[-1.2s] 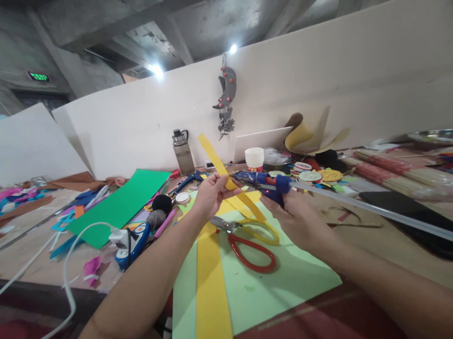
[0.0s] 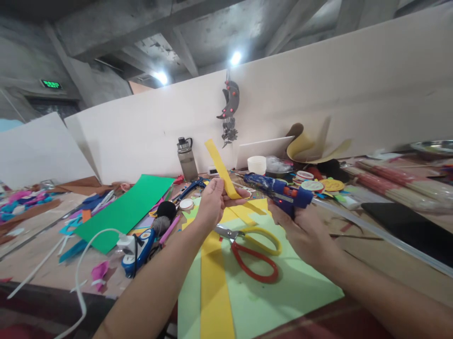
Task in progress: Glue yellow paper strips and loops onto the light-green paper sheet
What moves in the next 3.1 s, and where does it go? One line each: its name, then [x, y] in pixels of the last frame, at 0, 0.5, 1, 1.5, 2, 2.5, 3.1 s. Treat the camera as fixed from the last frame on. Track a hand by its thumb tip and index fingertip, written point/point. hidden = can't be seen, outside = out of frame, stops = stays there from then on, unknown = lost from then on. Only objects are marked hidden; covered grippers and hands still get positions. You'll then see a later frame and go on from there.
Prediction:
blue hot glue gun: [283, 192] [275, 197] [271, 198] [272, 198] [269, 197] stops
left hand: [224, 177]/[230, 182] [219, 176]/[222, 181] [216, 176]/[218, 179] [217, 176]/[218, 178] [224, 180]/[226, 182] [229, 181]/[232, 184] [228, 180]/[233, 181]
right hand: [271, 201]/[273, 217] [265, 205]/[261, 214] [263, 208]/[257, 213] [263, 208]/[253, 205] [260, 206]/[249, 197] [260, 204]/[248, 193] [260, 203]/[247, 196]

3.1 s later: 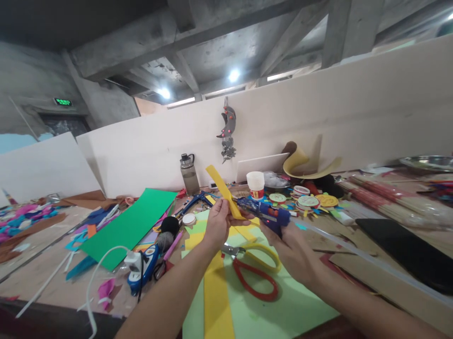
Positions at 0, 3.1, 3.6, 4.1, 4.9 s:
narrow yellow paper strip: [237, 215] [240, 216] [239, 218] [246, 218] [250, 217]
blue hot glue gun: [269, 214] hidden [278, 209] [278, 202] [277, 211]
left hand: [230, 199]/[234, 200] [234, 202]/[238, 209] [234, 203]/[234, 205] [240, 203]/[237, 201] [248, 204]/[239, 199]

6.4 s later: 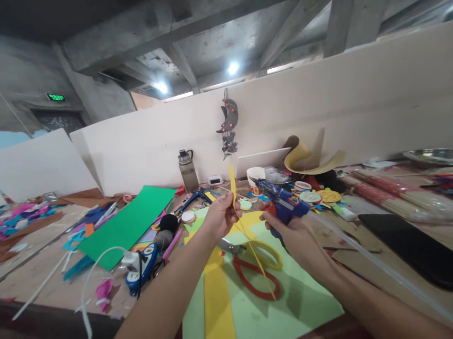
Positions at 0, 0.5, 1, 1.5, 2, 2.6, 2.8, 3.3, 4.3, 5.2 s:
narrow yellow paper strip: [242, 227] [262, 247] [265, 236] [243, 239] [254, 245] [270, 257] [269, 258] [259, 250] [270, 261] [276, 257]
blue hot glue gun: [285, 202] [287, 199] [284, 194] [279, 202] [287, 197] [297, 194] [297, 193] [288, 196] [281, 201] [286, 202]
left hand: [235, 192]/[236, 199] [259, 205]/[258, 211] [259, 207]/[262, 205] [246, 199]/[252, 204] [256, 209]/[259, 219] [270, 220]/[279, 225] [272, 223]/[276, 225] [257, 212]/[250, 209] [264, 226]/[260, 219] [266, 213]/[263, 213]
right hand: [263, 209]/[265, 216] [261, 208]/[265, 208] [261, 202]/[262, 200] [260, 206]/[265, 212] [264, 204]/[270, 212] [273, 198]/[277, 208] [274, 197]/[281, 204] [268, 199]/[276, 202] [257, 210]/[264, 204] [263, 207]/[270, 210]

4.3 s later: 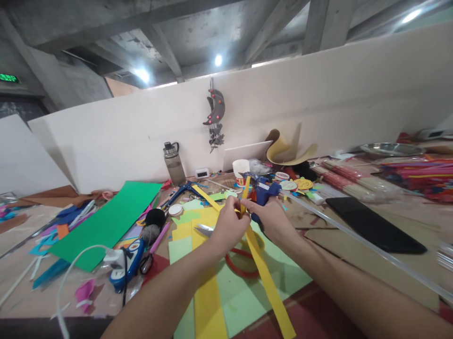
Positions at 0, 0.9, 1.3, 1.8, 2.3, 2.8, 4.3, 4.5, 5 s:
narrow yellow paper strip: [253, 245] [259, 241] [224, 225] [221, 227] [223, 231] stops
blue hot glue gun: [263, 190] [268, 190] [269, 183] [253, 197] [253, 196] [253, 195] [253, 194] [255, 192] [256, 194]
left hand: [248, 214]/[244, 208] [250, 201]/[248, 202] [225, 186]/[222, 189] [224, 188]/[221, 192] [228, 189]/[224, 193] stops
right hand: [242, 199]/[248, 194] [247, 196]/[253, 198] [256, 188]/[256, 194] [244, 205]/[245, 210] [247, 202]/[244, 200] [248, 199]/[246, 195] [248, 200]/[245, 196] [250, 199]/[248, 195] [250, 201]/[247, 198]

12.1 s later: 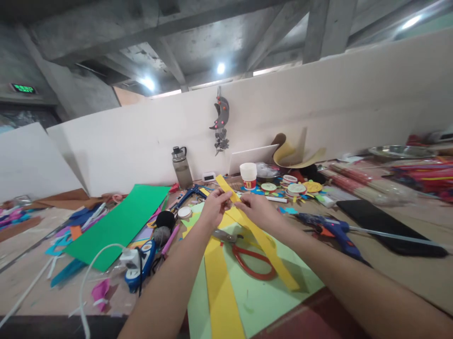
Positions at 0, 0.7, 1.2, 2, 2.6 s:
narrow yellow paper strip: [252, 225] [256, 232] [253, 224] [247, 210] [244, 207]
left hand: [235, 193]/[230, 194] [230, 186]/[231, 192] [234, 188]/[233, 193] [235, 191]/[234, 194] [239, 193]/[238, 188]

